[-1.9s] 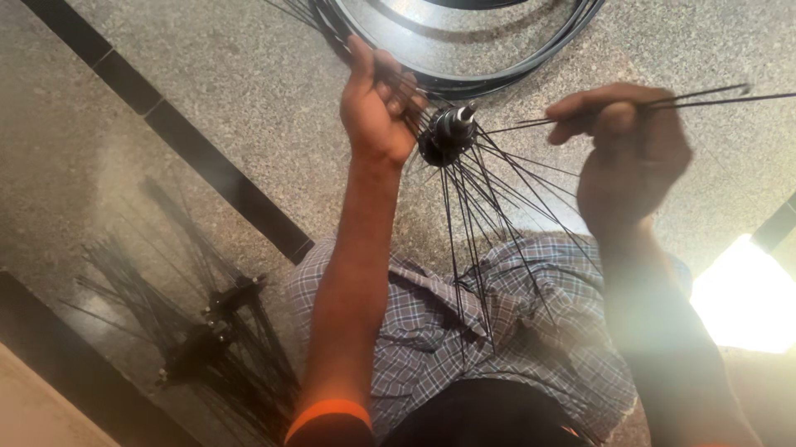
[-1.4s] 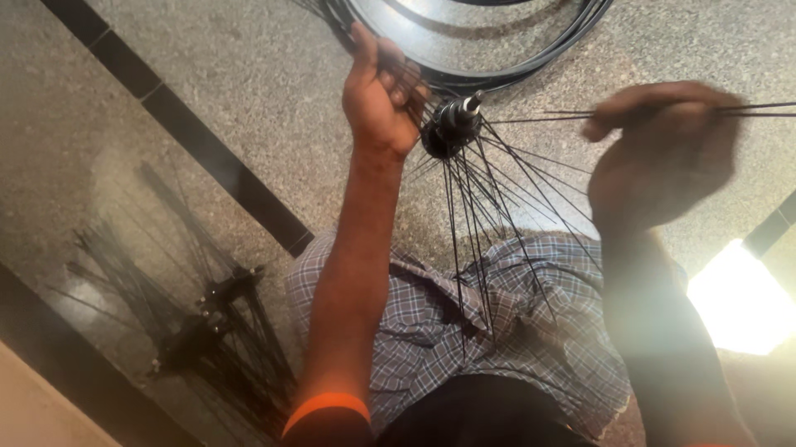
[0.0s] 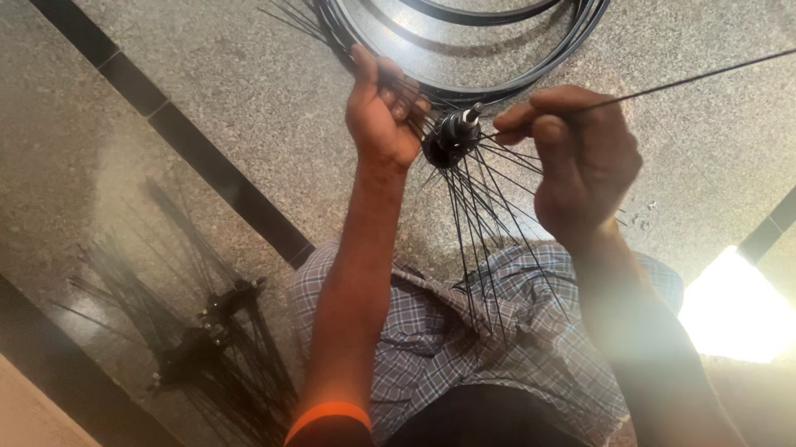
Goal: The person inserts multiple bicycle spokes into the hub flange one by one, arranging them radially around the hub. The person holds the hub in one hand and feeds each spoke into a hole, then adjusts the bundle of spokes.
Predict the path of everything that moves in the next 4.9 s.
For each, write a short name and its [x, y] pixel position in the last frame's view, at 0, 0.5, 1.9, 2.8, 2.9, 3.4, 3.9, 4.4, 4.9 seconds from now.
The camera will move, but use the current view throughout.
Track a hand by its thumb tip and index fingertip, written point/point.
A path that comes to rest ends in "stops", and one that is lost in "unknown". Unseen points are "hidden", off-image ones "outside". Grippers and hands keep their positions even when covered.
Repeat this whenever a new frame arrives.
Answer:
black bicycle hub with spokes: [451, 139] [449, 139] [430, 107] [412, 128] [412, 129] [416, 127] [438, 135] [448, 134] [451, 134]
pair of black spokes: [622, 98] [601, 81] hidden hidden hidden hidden hidden hidden hidden
bunch of black spokes: hidden hidden [462, 184] [509, 170] [532, 167] [561, 149] [660, 154] [652, 179] [651, 171]
left hand: [355, 50]/[383, 88] [352, 49]/[383, 83] [330, 60]/[368, 69] [290, 51]/[337, 71] [294, 51]/[337, 71] [300, 45]/[343, 69] [333, 52]/[373, 75] [346, 54]/[383, 82] [345, 55]/[384, 80]
right hand: [552, 122]/[538, 106] [527, 116]/[518, 105] [456, 203]/[455, 180] [501, 176]/[503, 174] [529, 159]/[524, 159] [556, 147]/[552, 151] [639, 146]/[631, 158] [660, 188]/[612, 159] [652, 175]/[628, 154]

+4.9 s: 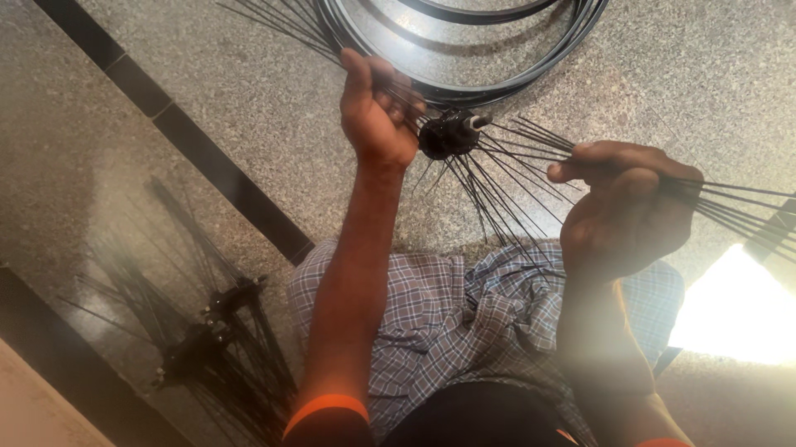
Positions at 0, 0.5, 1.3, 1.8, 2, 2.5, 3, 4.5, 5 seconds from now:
black bicycle hub with spokes: [449, 135] [452, 136] [453, 146] [458, 150] [456, 151] [458, 159] [460, 159] [458, 141] [459, 140]
bunch of black spokes: [647, 176] [629, 150] [651, 161] [585, 168] [545, 154] [622, 210] [618, 208] [640, 206] [624, 208]
left hand: [342, 56]/[382, 81] [349, 58]/[388, 83] [355, 60]/[385, 101] [362, 59]/[394, 90] [361, 59]/[393, 96] [364, 65]/[400, 98] [370, 68]/[403, 98] [360, 55]/[394, 86] [354, 59]/[389, 93]
right hand: [647, 181]/[625, 158] [591, 119]/[555, 123] [619, 152]/[577, 135] [507, 146]/[514, 137] [493, 149]/[510, 147] [613, 211]/[579, 182] [580, 201]/[559, 171] [667, 223]/[622, 181] [621, 213]/[581, 183]

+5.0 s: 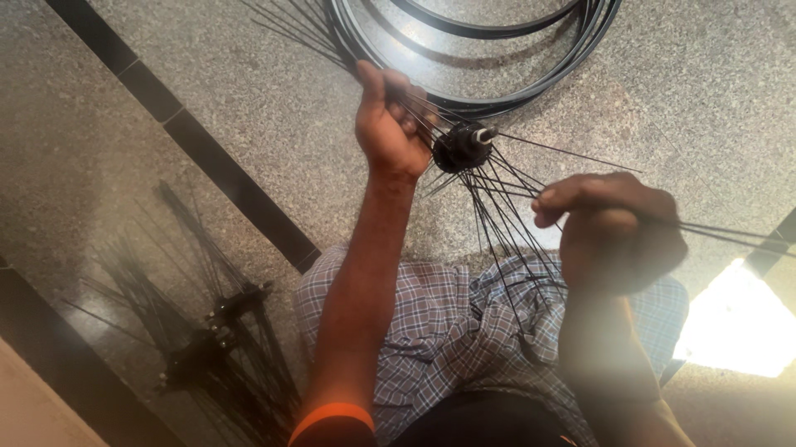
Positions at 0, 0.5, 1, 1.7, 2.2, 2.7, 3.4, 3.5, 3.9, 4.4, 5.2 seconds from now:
black bicycle hub with spokes: [461, 148] [459, 145] [458, 144] [457, 143] [460, 146] [456, 145] [449, 134] [440, 131] [431, 130] stops
bunch of black spokes: [628, 216] [637, 164] [552, 198] [631, 161] [623, 127] hidden hidden hidden hidden hidden hidden
small bunch of black spokes: hidden hidden hidden hidden hidden hidden hidden hidden [500, 198] [508, 186] [681, 165]
left hand: [359, 67]/[393, 101] [356, 64]/[393, 92] [354, 65]/[389, 90] [357, 67]/[393, 91] [364, 71]/[399, 93] [360, 68]/[397, 90] [350, 59]/[385, 94] [346, 63]/[381, 89] [338, 73]/[375, 86] [334, 68]/[375, 85] [341, 72]/[379, 89]
right hand: [625, 221]/[585, 192] [577, 161]/[552, 143] [490, 192]/[493, 187] [586, 153]/[572, 140] [540, 132]/[563, 92] [560, 135]/[577, 76] [491, 212]/[501, 200] [486, 211]/[486, 193] [499, 193]/[503, 191] [505, 184]/[511, 179] [672, 162]/[650, 165]

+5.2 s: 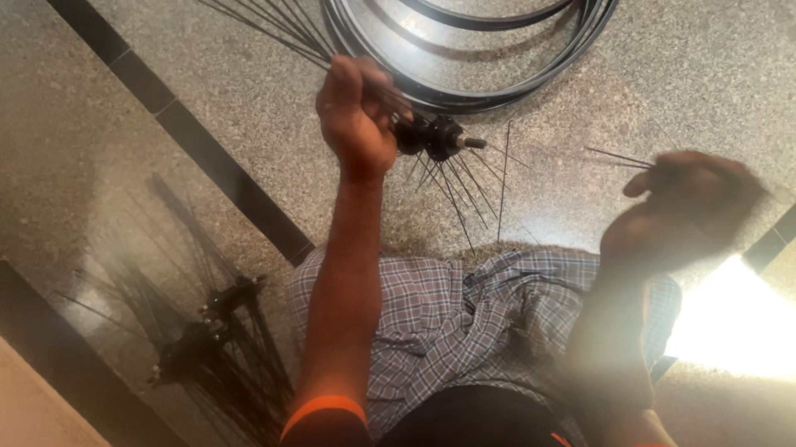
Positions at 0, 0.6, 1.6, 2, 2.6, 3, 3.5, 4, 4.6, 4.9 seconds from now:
black bicycle hub with spokes: [428, 137] [436, 140] [437, 141] [441, 144] [439, 143] [444, 148] [446, 157] [451, 155] [452, 159] [440, 141]
small bunch of black spokes: [684, 173] [644, 203] [626, 219] [558, 210] [534, 183] [631, 211] [610, 214] hidden hidden hidden
left hand: [335, 71]/[375, 88] [345, 73]/[383, 96] [348, 74]/[384, 91] [357, 76]/[392, 93] [348, 74]/[386, 90] [363, 77]/[396, 91] [372, 82]/[405, 100] [379, 82]/[411, 100] [381, 74]/[414, 105] [344, 71]/[387, 96]
right hand: [674, 169]/[652, 171] [703, 252]/[701, 202] [669, 264]/[676, 225] [530, 187]/[526, 174] [502, 175]/[507, 172] [590, 181]/[558, 194] [549, 179]/[545, 165] [504, 206]/[538, 166] [498, 192]/[509, 175] [513, 177]/[516, 173]

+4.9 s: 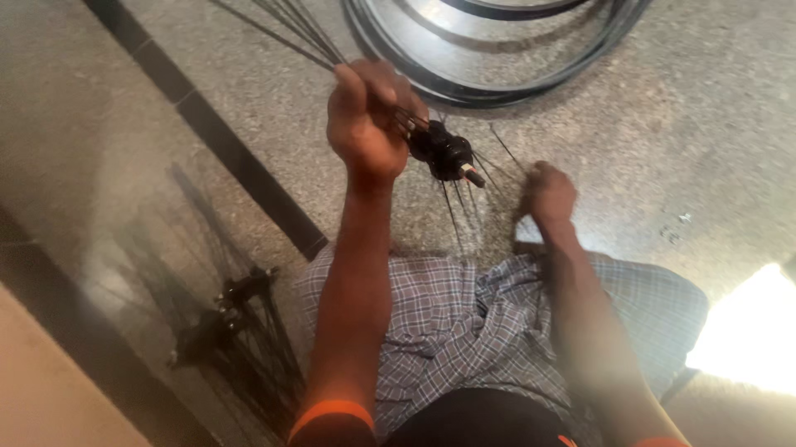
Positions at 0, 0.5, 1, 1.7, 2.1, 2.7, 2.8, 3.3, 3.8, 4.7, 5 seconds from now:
black bicycle hub with spokes: [440, 149] [438, 147] [447, 128] [436, 114] [437, 121] [442, 124] [441, 125] [439, 122] [449, 131] [559, 298] [559, 307]
single black spoke: [521, 169] [546, 156] [548, 140] [532, 149] [540, 162] [603, 261] [553, 300] hidden hidden hidden hidden
left hand: [336, 78]/[384, 102] [320, 65]/[366, 91] [322, 68]/[367, 88] [307, 72]/[353, 84] [298, 72]/[350, 87] [306, 82]/[357, 92] [302, 84]/[353, 95] [306, 82]/[359, 88] [312, 81]/[365, 88] [600, 257]/[592, 275] [641, 281]/[604, 279]
right hand: [530, 172]/[534, 167] [538, 167]/[537, 165] [537, 162]/[533, 165] [527, 166]/[530, 167] [545, 159]/[546, 157] [584, 239]/[604, 231] [538, 224]/[560, 215] [482, 172]/[490, 163] [492, 175]/[512, 158] [602, 205]/[555, 203] [574, 222]/[569, 222]

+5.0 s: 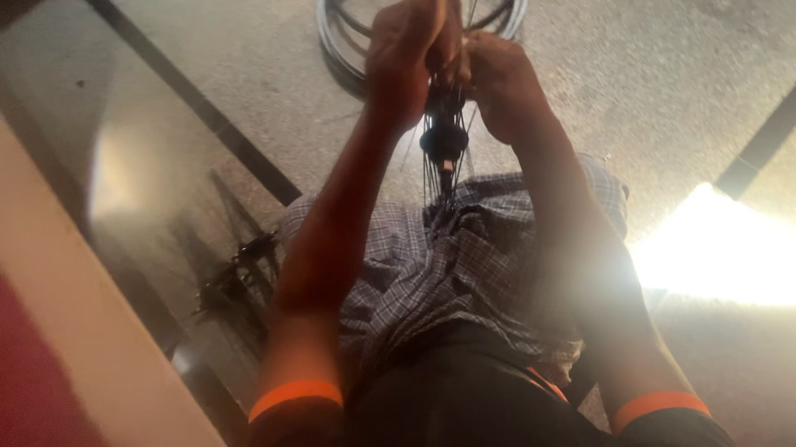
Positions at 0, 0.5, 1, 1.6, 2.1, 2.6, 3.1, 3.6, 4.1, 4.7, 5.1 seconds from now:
black bicycle hub with spokes: [444, 127] [418, 113] [409, 68] [402, 23] [412, 39] [415, 50] [413, 64] [408, 62] [397, 69] [397, 63] [397, 55]
left hand: [419, 5]/[439, 58] [388, 8]/[408, 42] outside/[399, 13] outside outside/[408, 1] outside outside/[395, 13] outside/[390, 9] outside/[395, 14] outside/[404, 22] outside/[400, 21]
right hand: [453, 72]/[449, 72] outside [431, 15]/[426, 13] [450, 44]/[440, 44] [469, 32]/[467, 25] [433, 42]/[423, 28] [428, 87]/[425, 44] [432, 89]/[426, 71] [443, 89]/[438, 81] [434, 85]/[434, 76] [472, 52]/[461, 58]

